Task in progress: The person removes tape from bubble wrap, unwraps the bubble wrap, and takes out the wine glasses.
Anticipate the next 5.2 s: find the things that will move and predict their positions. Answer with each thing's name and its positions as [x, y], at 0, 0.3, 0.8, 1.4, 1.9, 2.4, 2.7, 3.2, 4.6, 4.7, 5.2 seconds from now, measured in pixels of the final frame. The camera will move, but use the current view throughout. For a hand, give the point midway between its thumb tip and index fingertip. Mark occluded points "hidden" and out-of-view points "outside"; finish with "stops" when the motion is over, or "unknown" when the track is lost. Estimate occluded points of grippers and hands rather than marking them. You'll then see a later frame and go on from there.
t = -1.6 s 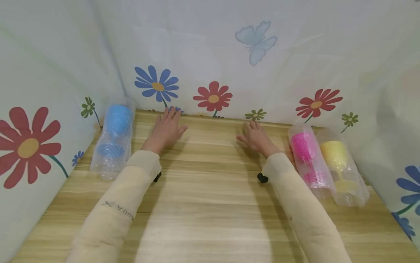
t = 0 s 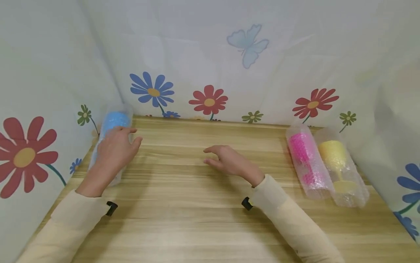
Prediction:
blue plastic wine glass: [115, 124] [115, 124] [116, 136] [140, 141] [162, 144] [178, 147] [186, 148] [200, 150] [210, 152] stops
clear bubble wrap sheet: [113, 145] [113, 145] [116, 146] [141, 149] [165, 152] [180, 155] [188, 157] [200, 159] [211, 164] stops
left hand: [137, 134] [112, 137] [108, 141] [137, 148] [160, 151] [175, 154] [183, 155] [196, 159] [205, 158] stops
right hand: [201, 156] [200, 156] [197, 159] [192, 163] [188, 164] [191, 162] [196, 165] [208, 169] [213, 166] [211, 166] [209, 164]

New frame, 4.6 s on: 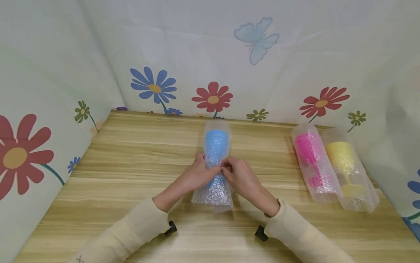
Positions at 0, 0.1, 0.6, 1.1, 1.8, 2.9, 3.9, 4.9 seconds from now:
blue plastic wine glass: [216, 157] [216, 157] [217, 156] [218, 156] [218, 155] [212, 157] [213, 157] [211, 165]
clear bubble wrap sheet: [215, 166] [214, 166] [215, 164] [216, 163] [216, 163] [215, 166] [215, 166] [211, 176]
left hand: [208, 159] [207, 159] [207, 160] [208, 159] [206, 159] [208, 152] [207, 153] [207, 149]
right hand: [217, 168] [215, 168] [213, 166] [218, 165] [218, 161] [234, 162] [226, 149] [220, 152]

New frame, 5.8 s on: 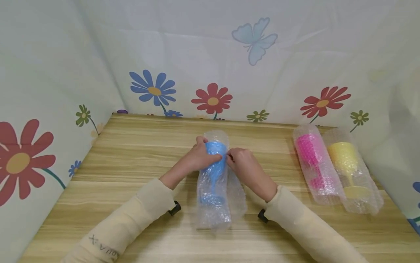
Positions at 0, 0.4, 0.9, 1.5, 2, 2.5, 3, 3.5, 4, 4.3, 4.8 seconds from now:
blue plastic wine glass: [215, 169] [215, 169] [217, 170] [218, 170] [214, 169] [209, 170] [208, 170] [207, 170] [205, 170] [201, 169] [192, 168]
clear bubble wrap sheet: [218, 181] [219, 181] [222, 183] [222, 183] [219, 182] [209, 182] [214, 182] [214, 183] [213, 184] [210, 184] [207, 184]
left hand: [209, 148] [211, 148] [212, 150] [215, 150] [209, 151] [204, 151] [203, 150] [203, 148] [209, 153] [209, 157] [194, 155]
right hand: [223, 156] [224, 155] [225, 153] [216, 150] [223, 142] [221, 138] [241, 144] [230, 163] [218, 171] [214, 168] [219, 167]

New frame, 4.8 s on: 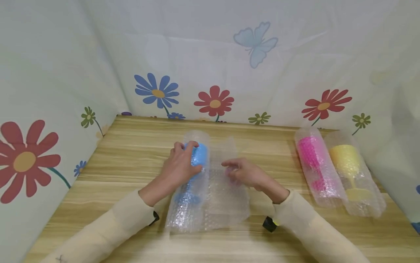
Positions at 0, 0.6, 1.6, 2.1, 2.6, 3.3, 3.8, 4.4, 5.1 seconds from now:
blue plastic wine glass: [194, 169] [183, 167] [165, 164] [160, 164] [156, 164] [152, 164] [149, 164] [149, 164] [141, 163]
clear bubble wrap sheet: [209, 184] [203, 183] [196, 185] [194, 186] stops
left hand: [196, 156] [190, 161] [165, 156] [163, 159] [155, 159] [146, 160] [142, 159] [143, 157] [135, 157]
right hand: [221, 168] [222, 168] [225, 171] [226, 173] [229, 173] stops

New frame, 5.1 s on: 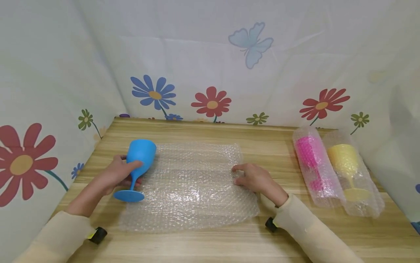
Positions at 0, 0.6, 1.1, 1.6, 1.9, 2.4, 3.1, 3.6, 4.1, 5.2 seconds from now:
blue plastic wine glass: [138, 165] [124, 152] [119, 135] [114, 129] [111, 125] [112, 119] [119, 116] [122, 117] [123, 118] hidden
clear bubble wrap sheet: [190, 186] [189, 188] [188, 188] [189, 189] [191, 189] [200, 189] [215, 179] [222, 176] [229, 167] [241, 157]
left hand: [133, 159] [124, 149] [115, 130] [109, 116] [106, 115] [104, 111] [114, 110] [117, 111] [119, 113] unknown
right hand: [228, 174] [230, 175] [229, 175] [230, 175] [232, 176] [238, 175] [251, 171] [255, 168] [262, 162] [271, 150]

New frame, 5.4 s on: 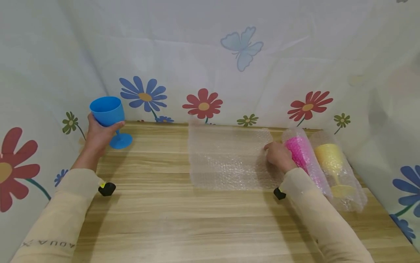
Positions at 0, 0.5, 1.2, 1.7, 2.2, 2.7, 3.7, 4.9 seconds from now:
bubble-wrapped pink wine glass: [305, 162] [305, 162] [304, 164] [320, 155] [308, 153] [272, 170] [221, 194] [179, 206]
right hand: [263, 151] [284, 142] [299, 153] [314, 145] [298, 142] [263, 156] [212, 176] [174, 188]

